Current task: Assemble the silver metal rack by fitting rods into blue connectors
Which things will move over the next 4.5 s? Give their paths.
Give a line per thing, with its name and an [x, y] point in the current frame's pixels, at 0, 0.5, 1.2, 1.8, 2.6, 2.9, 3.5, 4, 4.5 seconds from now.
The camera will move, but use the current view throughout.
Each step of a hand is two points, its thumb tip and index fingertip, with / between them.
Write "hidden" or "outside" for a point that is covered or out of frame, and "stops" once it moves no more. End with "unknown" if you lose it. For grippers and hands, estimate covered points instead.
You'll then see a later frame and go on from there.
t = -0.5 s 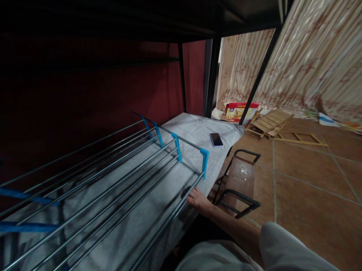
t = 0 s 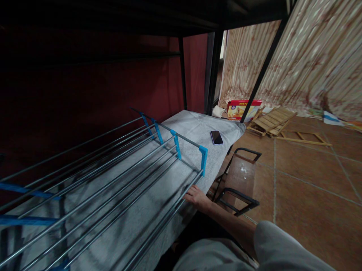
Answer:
silver metal rack with blue connectors: [107, 188] [107, 188] [107, 188] [115, 190] [115, 190] [115, 188] [116, 183] [139, 182] [135, 182]
right hand: [185, 200]/[182, 199] [184, 201]/[180, 199] [189, 197]/[185, 195] [206, 179]/[202, 171] [203, 177]/[201, 173] [203, 176]/[201, 173] [204, 177]/[201, 175] [204, 179]/[207, 180] [205, 180]/[207, 178]

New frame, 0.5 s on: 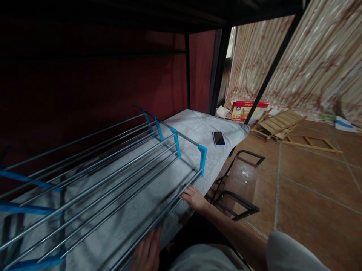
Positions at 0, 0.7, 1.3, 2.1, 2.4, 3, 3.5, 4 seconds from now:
silver metal rack with blue connectors: [107, 184] [107, 184] [113, 185] [113, 185] [114, 183] [114, 179] [137, 179] [134, 179]
left hand: [149, 250]/[162, 230] [158, 229]/[162, 220] [158, 228]/[161, 218] [158, 228]/[161, 219] [158, 228]/[161, 219] [159, 228]/[163, 219] [164, 232]/[162, 223] [160, 235]/[164, 228]
right hand: [181, 201]/[177, 199] [187, 198]/[182, 195] [205, 180]/[201, 171] [202, 178]/[200, 173] [202, 177]/[200, 173] [203, 178]/[200, 176] [203, 180]/[206, 181] [204, 181]/[206, 179]

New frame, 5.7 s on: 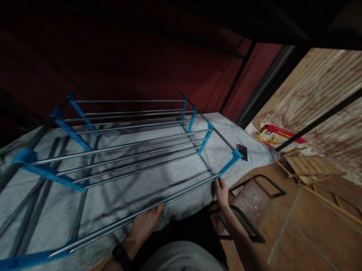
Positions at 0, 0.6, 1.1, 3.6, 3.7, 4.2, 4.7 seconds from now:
silver metal rack with blue connectors: [141, 152] [140, 151] [156, 154] [160, 150] stops
silver metal rod: [156, 205] [155, 205] [162, 203] stops
left hand: [159, 209]/[163, 207] [159, 209]/[162, 204] [163, 213]/[162, 207] [155, 218]/[152, 215] stops
right hand: [216, 180]/[215, 180] [216, 183]/[215, 179] [215, 186]/[216, 188] [212, 185]/[216, 186] stops

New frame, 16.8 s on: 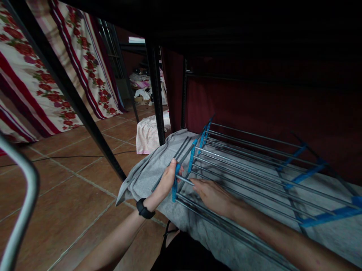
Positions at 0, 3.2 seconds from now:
silver metal rod: [235, 209] [257, 215]
left hand: [174, 159]/[183, 171] [184, 175]/[178, 171]

